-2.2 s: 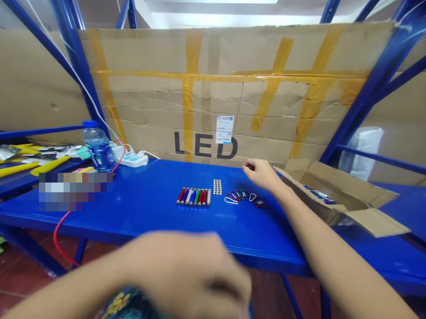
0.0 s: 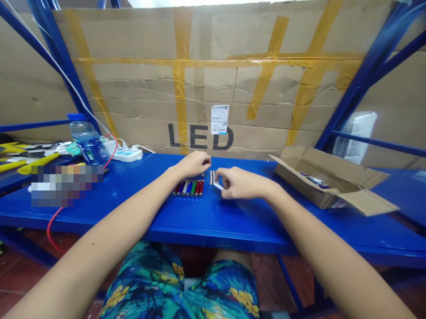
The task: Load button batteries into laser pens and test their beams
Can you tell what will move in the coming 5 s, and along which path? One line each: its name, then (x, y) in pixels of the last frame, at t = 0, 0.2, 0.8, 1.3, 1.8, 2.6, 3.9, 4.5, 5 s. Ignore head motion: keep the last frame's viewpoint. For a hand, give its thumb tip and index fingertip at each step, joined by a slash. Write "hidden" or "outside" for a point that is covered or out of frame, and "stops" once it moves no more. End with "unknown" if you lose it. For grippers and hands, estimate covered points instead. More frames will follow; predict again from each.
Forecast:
silver laser pen: (219, 187) (235, 168) (233, 169) stops
left hand: (209, 164)/(210, 166) (210, 165)/(213, 168) (211, 166)/(215, 170) (208, 168)/(218, 173) (214, 170)/(219, 174) (206, 168)/(209, 169) (203, 169)/(207, 172) (204, 168)/(206, 166) (204, 170)/(206, 170)
right hand: (226, 193)/(218, 185) (239, 175)/(230, 167) (236, 174)/(230, 170) (235, 175)/(228, 170) stops

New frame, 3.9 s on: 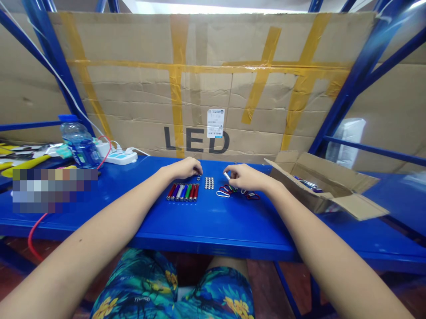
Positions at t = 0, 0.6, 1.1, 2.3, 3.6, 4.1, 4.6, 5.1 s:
left hand: (198, 173)/(202, 176) (199, 172)/(202, 170) (199, 174)/(202, 174) (210, 186)/(211, 186) (196, 175)/(195, 175) (208, 194)/(208, 193) (202, 176)/(204, 177) (192, 177)/(193, 176)

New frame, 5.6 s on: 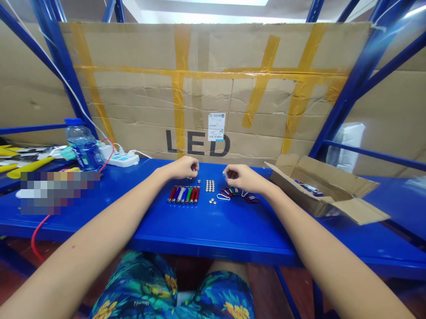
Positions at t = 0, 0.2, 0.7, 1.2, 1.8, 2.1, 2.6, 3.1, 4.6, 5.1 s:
silver laser pen: (226, 174) (224, 173) (224, 174) (227, 174) (225, 175) (224, 175) (225, 173) (224, 174) (222, 173) (215, 164)
left hand: (195, 174)/(197, 173) (212, 170)/(212, 170) (221, 173)/(222, 173) (202, 166)/(205, 167) (188, 178)/(191, 180) (190, 177)/(192, 178) (221, 175)/(223, 175) (211, 167)/(214, 168) (219, 173)/(224, 173) (218, 165)/(218, 165)
right hand: (230, 181)/(226, 180) (228, 180)/(224, 178) (227, 181)/(222, 179) (230, 178)/(224, 177) (229, 179)/(222, 179) (227, 180)/(222, 180) (225, 179)/(222, 180) (225, 179)/(221, 179) (222, 179)/(222, 181) (216, 171)/(214, 175)

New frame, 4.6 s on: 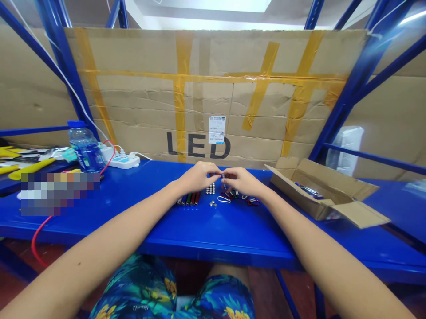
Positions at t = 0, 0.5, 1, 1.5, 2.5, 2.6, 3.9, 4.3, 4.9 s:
silver laser pen: (223, 175) (215, 167) (195, 153) (214, 166) (216, 166) (216, 166) (217, 162) (216, 164) (219, 166)
small pen end cap: hidden hidden (199, 181) (222, 165) (219, 165) (220, 165) hidden hidden hidden
left hand: (220, 175)/(225, 176) (218, 167)/(218, 168) (199, 150)/(198, 151) (215, 168)/(216, 166) (217, 168)/(219, 170) (217, 167)/(218, 171) (219, 166)/(220, 167) (218, 165)/(219, 167) (215, 167)/(215, 167)
right hand: (222, 181)/(222, 183) (216, 173)/(215, 177) (201, 182)/(199, 185) (223, 162)/(224, 166) (219, 164)/(223, 170) (218, 165)/(222, 169) (218, 161)/(219, 166) (217, 172)/(216, 169) (219, 170)/(216, 166)

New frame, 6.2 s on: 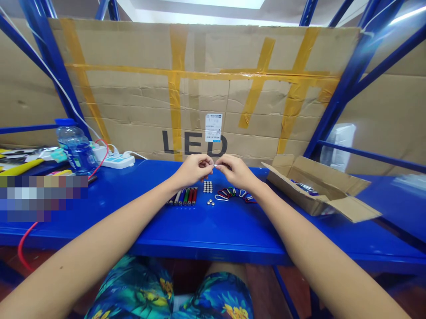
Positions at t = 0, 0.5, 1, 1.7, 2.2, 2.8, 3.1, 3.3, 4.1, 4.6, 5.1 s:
silver laser pen: (217, 166) (216, 167) (218, 168) (218, 165) (202, 147) (198, 152) (203, 153) (208, 163) stops
silver carabiner clip: (221, 198) (221, 198) (221, 198) (221, 198) (221, 198) (220, 197) (223, 165) (220, 164) stops
left hand: (214, 169)/(214, 169) (212, 170)/(212, 170) (212, 171)/(212, 171) (212, 166)/(212, 166) (194, 144)/(192, 146) (195, 144)/(193, 144) (204, 149)/(207, 148) (216, 166)/(219, 161) (214, 166)/(212, 168) (212, 165)/(214, 160) (214, 167)/(215, 166)
right hand: (216, 168)/(217, 169) (217, 167)/(217, 172) (216, 171)/(220, 170) (213, 170)/(212, 166) (223, 192)/(222, 194) (222, 201)/(224, 201) (221, 168)/(222, 168) (216, 167)/(220, 167) (216, 169)/(217, 172) (222, 166)/(218, 173) (221, 168)/(218, 174)

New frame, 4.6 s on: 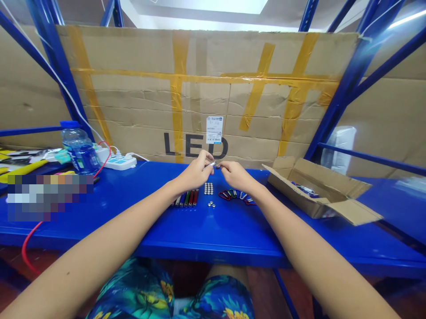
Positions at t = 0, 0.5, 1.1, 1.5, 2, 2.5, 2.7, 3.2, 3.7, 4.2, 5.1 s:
silver laser pen: (211, 164) (212, 166) (213, 163) (215, 168) (218, 167) (218, 167) (218, 166) stops
left hand: (213, 167)/(215, 162) (215, 169)/(216, 168) (210, 164)/(210, 161) (216, 171)/(218, 168) (190, 139)/(208, 149) (192, 141)/(208, 151) stops

